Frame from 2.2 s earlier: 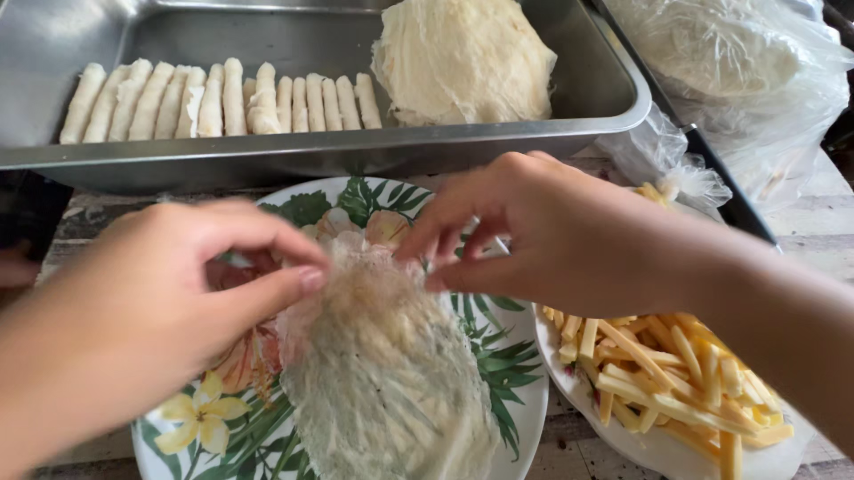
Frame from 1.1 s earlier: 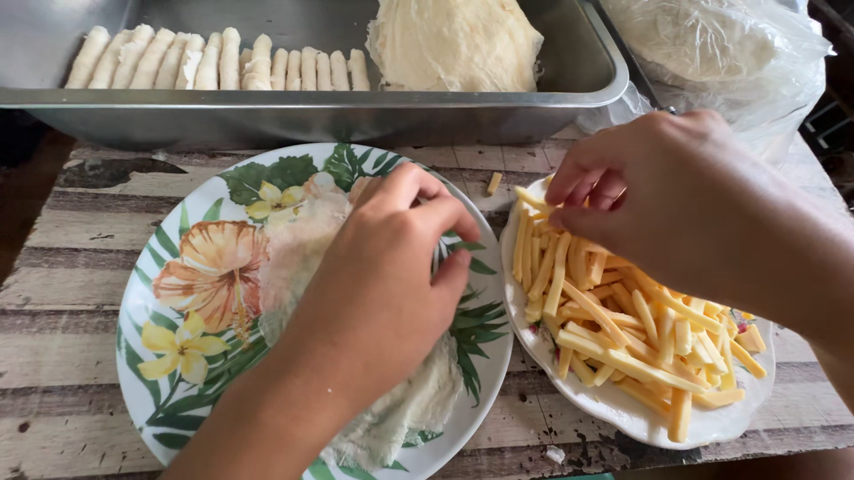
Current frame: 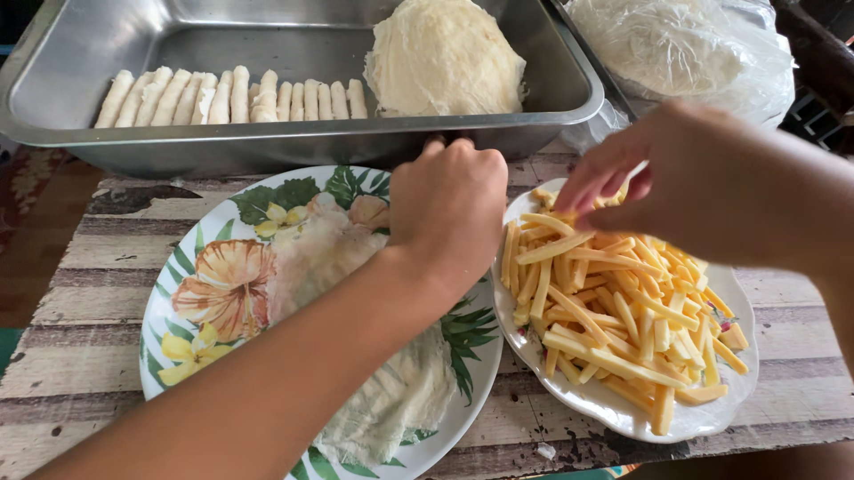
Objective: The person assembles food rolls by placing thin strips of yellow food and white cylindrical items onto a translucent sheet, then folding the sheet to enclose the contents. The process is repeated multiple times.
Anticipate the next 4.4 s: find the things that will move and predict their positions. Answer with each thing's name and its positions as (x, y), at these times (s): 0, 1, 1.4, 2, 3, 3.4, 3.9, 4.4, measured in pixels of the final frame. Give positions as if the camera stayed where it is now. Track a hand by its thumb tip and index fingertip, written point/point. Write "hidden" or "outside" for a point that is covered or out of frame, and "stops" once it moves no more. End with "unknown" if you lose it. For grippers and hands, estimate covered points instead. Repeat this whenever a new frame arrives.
thin translucent spring roll wrapper: (367, 340) (367, 340) (367, 340) (367, 340) (367, 340) (367, 340) (367, 340) (353, 363)
yellow cheese strip: hidden hidden hidden (568, 184) (390, 249) (388, 358) (406, 428) (404, 434)
left hand: (478, 199)/(479, 200) (355, 199)/(358, 199) (462, 214)/(458, 211) (533, 215)/(523, 211) (380, 298)/(389, 276) (365, 380)/(352, 361) outside/(373, 473) outside/(354, 468)
right hand: (575, 221)/(566, 207) (542, 185)/(543, 177) (537, 166)/(532, 157) (578, 136)/(560, 141) (395, 217)/(376, 216) (418, 347)/(397, 331) (429, 440)/(408, 401) (433, 476)/(443, 448)

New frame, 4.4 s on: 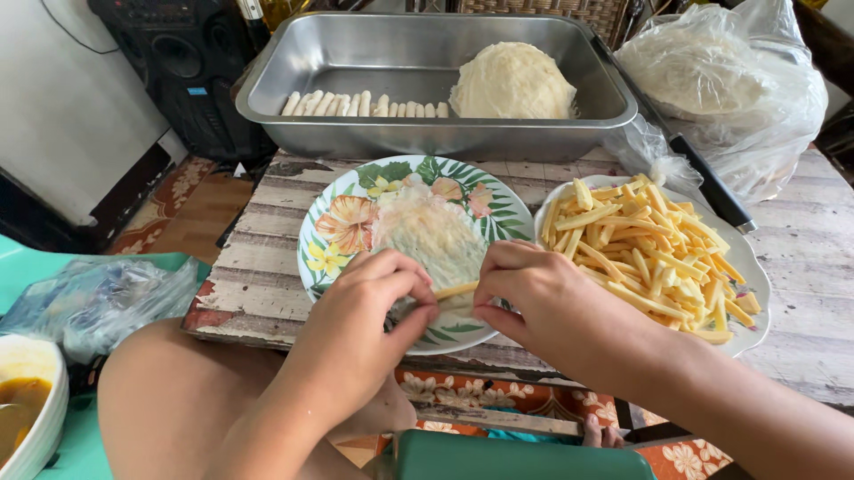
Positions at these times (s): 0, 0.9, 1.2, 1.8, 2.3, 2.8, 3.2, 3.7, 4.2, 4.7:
thin translucent spring roll wrapper: (427, 247) (431, 248) (431, 249) (431, 238) (428, 234) (428, 238) (427, 237) (424, 229) (428, 228) (426, 220)
left hand: (430, 313)/(424, 304) (432, 289)/(424, 288) (429, 295)/(433, 292) (429, 304)/(431, 308) (422, 294)/(436, 284) (421, 292)/(428, 284) (424, 284)/(424, 278) (417, 275)/(423, 252) (418, 271)/(417, 273) (410, 260)/(411, 254)
right hand: (474, 319)/(482, 310) (482, 274)/(486, 268) (481, 288)/(464, 279) (468, 296)/(468, 290) (462, 296)/(453, 289) (461, 301)/(451, 296) (455, 295)/(451, 287) (462, 284)/(449, 274) (457, 280)/(443, 272) (455, 265)/(441, 260)

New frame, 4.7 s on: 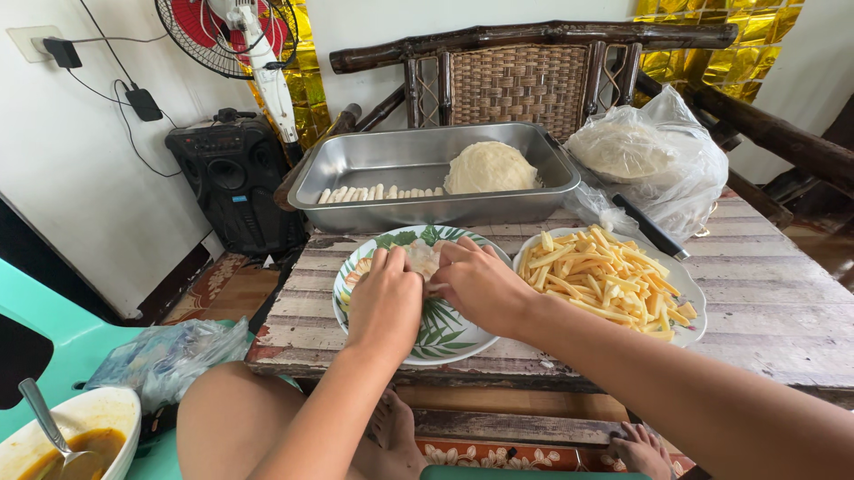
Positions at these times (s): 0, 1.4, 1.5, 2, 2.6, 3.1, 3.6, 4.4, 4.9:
thin translucent spring roll wrapper: (423, 263) (421, 262) (421, 261) (415, 255) (412, 248) (409, 246) (406, 240) (405, 237) (426, 155)
left hand: (411, 292)/(412, 288) (408, 277)/(407, 276) (409, 277)/(409, 277) (408, 270)/(409, 265) (404, 264)/(402, 263) (399, 250)/(401, 253) (394, 255)/(397, 259) (400, 247)/(398, 234) (389, 184)/(372, 174)
right hand: (446, 294)/(435, 290) (443, 277)/(436, 270) (443, 277)/(435, 271) (431, 266)/(426, 263) (421, 259)/(412, 253) (421, 252)/(412, 249) (421, 248)/(412, 250) (418, 243)/(409, 244) (422, 151)/(424, 154)

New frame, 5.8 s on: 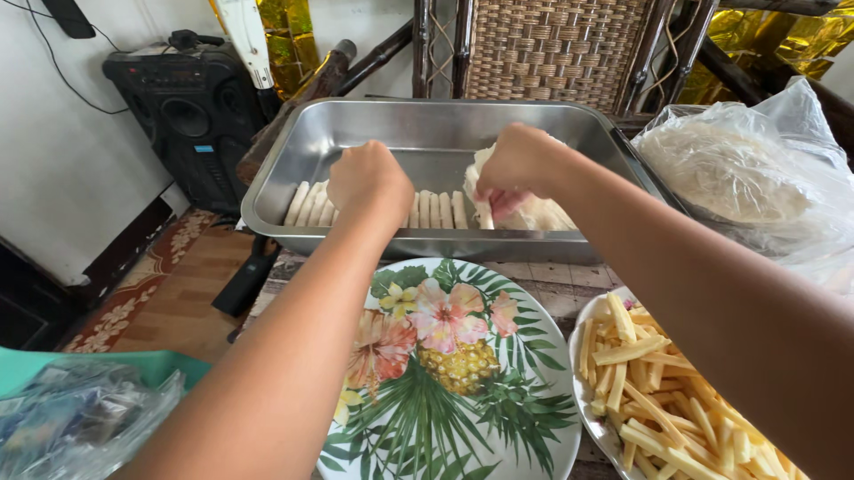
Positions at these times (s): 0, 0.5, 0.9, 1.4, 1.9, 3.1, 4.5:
left hand: (386, 187)/(382, 177) (395, 207)/(383, 192) (386, 197)/(384, 188) (391, 201)/(382, 188) (386, 194)/(370, 188) (436, 212)/(435, 204) (403, 236)/(412, 212)
right hand: (485, 195)/(492, 199) (468, 219)/(477, 218) (467, 222)/(479, 217) (466, 215)/(477, 216) (402, 207)/(406, 207) (448, 198)/(445, 196) (462, 239)/(466, 223)

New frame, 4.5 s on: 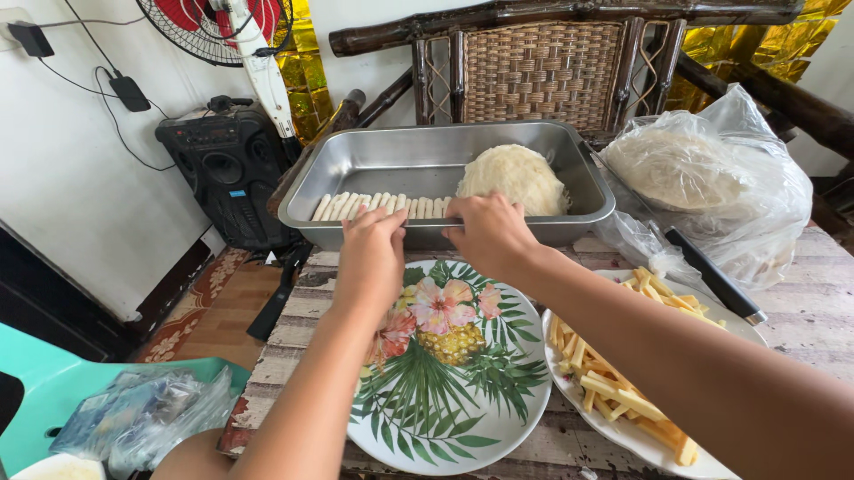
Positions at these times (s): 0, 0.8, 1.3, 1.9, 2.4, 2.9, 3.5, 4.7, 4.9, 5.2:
floral plate: (443, 365) (433, 360) (432, 341) (411, 337) stops
thin pale spring roll wrapper: (512, 180) (512, 180) (512, 180) (512, 180) (512, 180) (503, 159) (503, 170) (498, 171) (494, 170) (496, 161)
left hand: (399, 228)/(407, 210) (337, 320)/(339, 291) (352, 310)/(343, 282) (428, 294)/(433, 277) (465, 224)/(472, 211) (487, 172)/(486, 179) (481, 179)/(484, 184) (464, 183)/(460, 185) (460, 180)/(456, 182) (478, 166)/(480, 166)
right hand: (446, 227)/(450, 215) (472, 322)/(475, 319) (435, 333)/(432, 314) (447, 295)/(439, 280) (499, 192)/(513, 176) (505, 186)/(504, 180) (522, 180)/(519, 177) (507, 189)/(509, 176) (501, 187)/(506, 174) (493, 183)/(498, 174)

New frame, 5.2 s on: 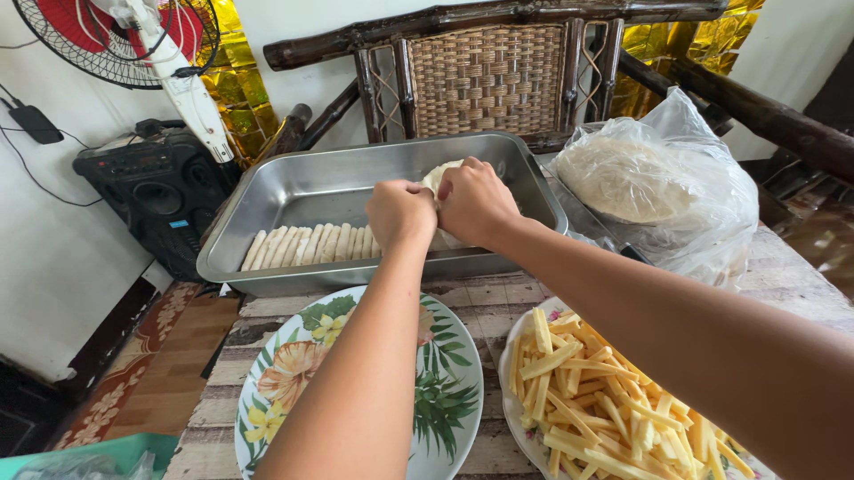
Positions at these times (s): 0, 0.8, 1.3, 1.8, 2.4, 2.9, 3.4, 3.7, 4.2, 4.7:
thin pale spring roll wrapper: (440, 187) (448, 201) (459, 200) stops
left hand: (422, 193)/(425, 192) (432, 198)/(420, 211) (429, 189)/(433, 193) (464, 182)/(451, 192) (458, 191)/(455, 196) (449, 195)/(448, 201) (457, 214)/(454, 212) (452, 212)/(451, 210) (447, 201)/(446, 207) (458, 205)/(449, 209)
right hand: (439, 210)/(445, 200) (455, 189)/(457, 190) (480, 172)/(479, 179) (482, 178)/(477, 176) (468, 189)/(467, 180) (465, 193)/(467, 178) (466, 201)/(468, 178) (462, 206)/(467, 176) (465, 209)/(472, 175) (472, 206)/(477, 174)

